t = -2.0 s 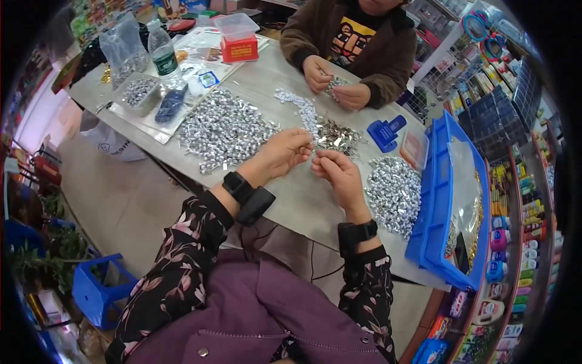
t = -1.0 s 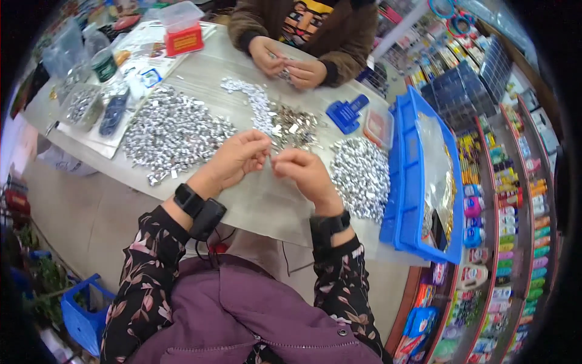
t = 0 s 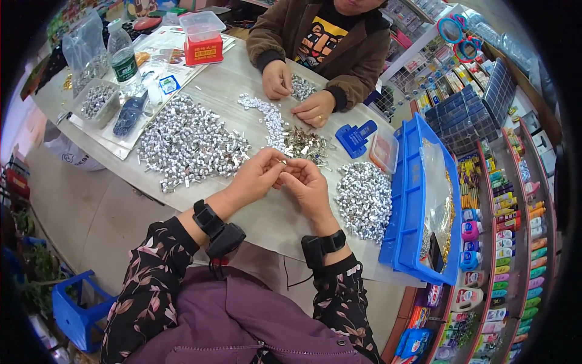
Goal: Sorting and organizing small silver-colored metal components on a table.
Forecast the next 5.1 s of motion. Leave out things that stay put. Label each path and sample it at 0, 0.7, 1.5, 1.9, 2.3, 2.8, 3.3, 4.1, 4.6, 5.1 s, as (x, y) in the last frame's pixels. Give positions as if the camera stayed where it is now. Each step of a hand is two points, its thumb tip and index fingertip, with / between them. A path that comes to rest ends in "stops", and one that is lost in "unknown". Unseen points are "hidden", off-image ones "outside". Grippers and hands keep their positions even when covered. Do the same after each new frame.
left hand: (283, 164)/(284, 161) (278, 154)/(281, 160) (274, 164)/(273, 160) (272, 163)/(269, 160) (287, 160)/(284, 161) (287, 154)/(288, 158) (290, 162)/(290, 159) (274, 151)/(272, 146) (278, 162)/(276, 158) (283, 157)/(283, 158)
right hand: (286, 175)/(286, 170) (297, 166)/(295, 164) (288, 174)/(292, 171) (285, 173)/(289, 169) (293, 170)/(296, 168) (299, 172)/(297, 168) (295, 169)/(294, 163) (290, 170)/(289, 165) (288, 175)/(289, 170) (292, 176)/(292, 172)

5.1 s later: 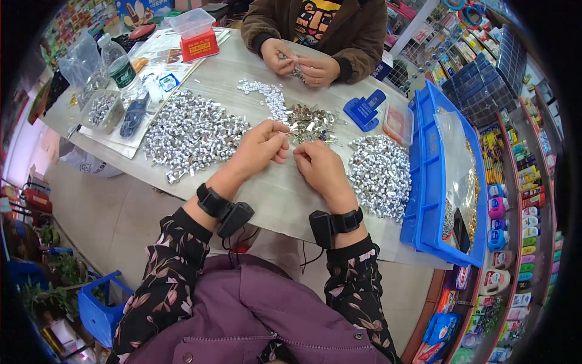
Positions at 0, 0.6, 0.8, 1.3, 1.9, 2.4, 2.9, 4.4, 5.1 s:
small silver metal clip: (294, 152) (291, 146) (292, 143) (292, 139) (234, 115) hidden hidden hidden hidden
small silver metal clip: hidden hidden hidden hidden hidden (303, 154) (299, 150) (244, 120) hidden
left hand: (287, 136)/(288, 137) (284, 133)/(288, 136) (284, 136)/(290, 137) (292, 143)/(293, 142) (242, 123)/(238, 119) (264, 143)/(261, 139) (286, 139)/(289, 141) (246, 123)/(243, 121) (280, 142)/(280, 140)
right hand: (300, 156)/(299, 152) (300, 149)/(297, 145) (299, 148)/(297, 144) (296, 148)/(295, 144) (308, 154)/(310, 147) (306, 160)/(311, 156) (305, 152)/(304, 150) (311, 149)/(312, 144) (303, 154)/(307, 153)

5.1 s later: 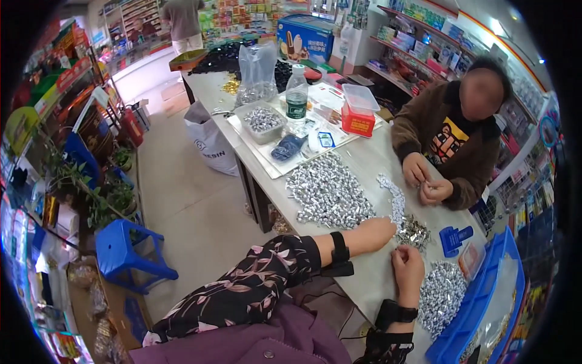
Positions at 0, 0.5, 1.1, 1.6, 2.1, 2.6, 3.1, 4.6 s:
small silver metal clip: hidden (402, 246) (402, 242) (395, 236) (397, 243) (368, 198) hidden hidden
small silver metal clip: hidden hidden hidden hidden hidden hidden (393, 253) (395, 241)
left hand: (385, 234)/(386, 233) (387, 232)/(388, 229) (400, 235)/(401, 236) (393, 237)/(394, 236) (395, 245)/(394, 241) (374, 208)/(371, 199) (377, 223)/(377, 220) (394, 235)/(396, 236)
right hand: (397, 252)/(399, 253) (406, 248)/(406, 247) (404, 248)/(404, 245) (398, 243)/(399, 238) (394, 247)/(394, 245) (417, 251)/(418, 250) (396, 258)/(399, 257) (400, 248)/(400, 246)

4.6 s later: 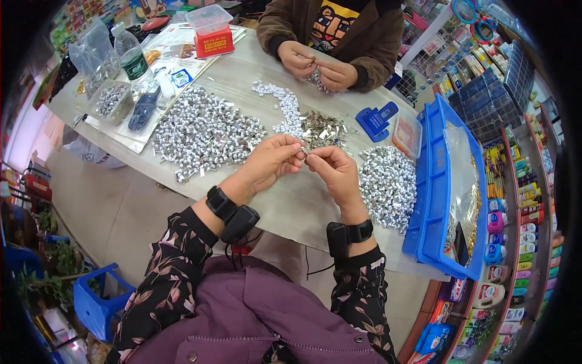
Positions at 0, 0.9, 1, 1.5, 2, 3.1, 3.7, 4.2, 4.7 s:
small silver metal clip: (304, 152) (253, 123) hidden hidden hidden hidden hidden hidden hidden
small silver metal clip: hidden hidden hidden (326, 167) (317, 160) (309, 153) (308, 156) stops
left hand: (299, 145)/(303, 146) (263, 130)/(258, 126) (266, 132)/(261, 128) (277, 140)/(272, 136) (308, 157)/(309, 153) (302, 147)/(306, 147) (308, 161)/(304, 156) (299, 149)/(302, 152) (301, 149)/(302, 152)
right hand: (313, 158)/(311, 155) (325, 162)/(327, 158) (329, 165)/(331, 162) (330, 171)/(335, 168) (324, 168)/(324, 160) (317, 158)/(315, 153) (307, 166)/(306, 160) stops

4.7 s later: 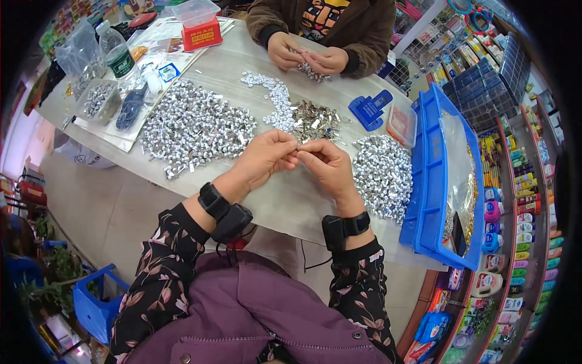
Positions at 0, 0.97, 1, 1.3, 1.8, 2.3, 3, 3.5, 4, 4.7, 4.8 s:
small silver metal clip: (298, 147) (300, 146) (300, 146) (298, 148) (294, 146) (358, 146) hidden hidden hidden hidden hidden
small silver metal clip: hidden hidden hidden hidden hidden hidden (309, 153) (307, 144) (316, 143) stops
left hand: (293, 140)/(295, 143) (294, 142)/(296, 143) (293, 141)/(295, 143) (295, 142)/(296, 146) (292, 143)/(294, 145) (292, 144)/(290, 143) (288, 141)/(285, 132) (293, 143)/(288, 137) (287, 138)/(286, 131) (292, 133)/(286, 128) (299, 141)/(293, 140)
right hand: (303, 156)/(302, 149) (305, 154)/(303, 149) (305, 154)/(304, 149) (304, 155)/(302, 152) (297, 153)/(296, 152) (359, 150)/(363, 149) (313, 159)/(314, 153) (314, 150)/(314, 144) (320, 144)/(320, 140) stops

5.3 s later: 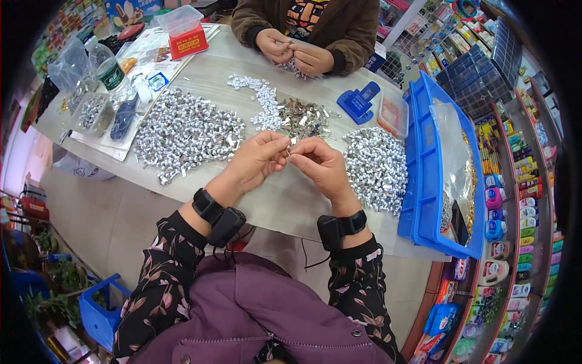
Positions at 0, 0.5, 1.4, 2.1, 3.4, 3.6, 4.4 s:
small silver metal clip: hidden hidden hidden (292, 142) (307, 139) (302, 139) (291, 145)
left hand: (282, 139)/(285, 142) (280, 143)/(283, 144) (252, 130)/(244, 125) (276, 143)/(269, 140) (283, 146)/(277, 143) (293, 148)/(291, 147) (284, 136)/(286, 138)
right hand: (295, 159)/(294, 153) (293, 157)/(294, 150) (309, 146)/(308, 138) (297, 145)/(303, 143) (310, 143)/(312, 140) (308, 142)/(310, 138) (297, 151)/(296, 145)

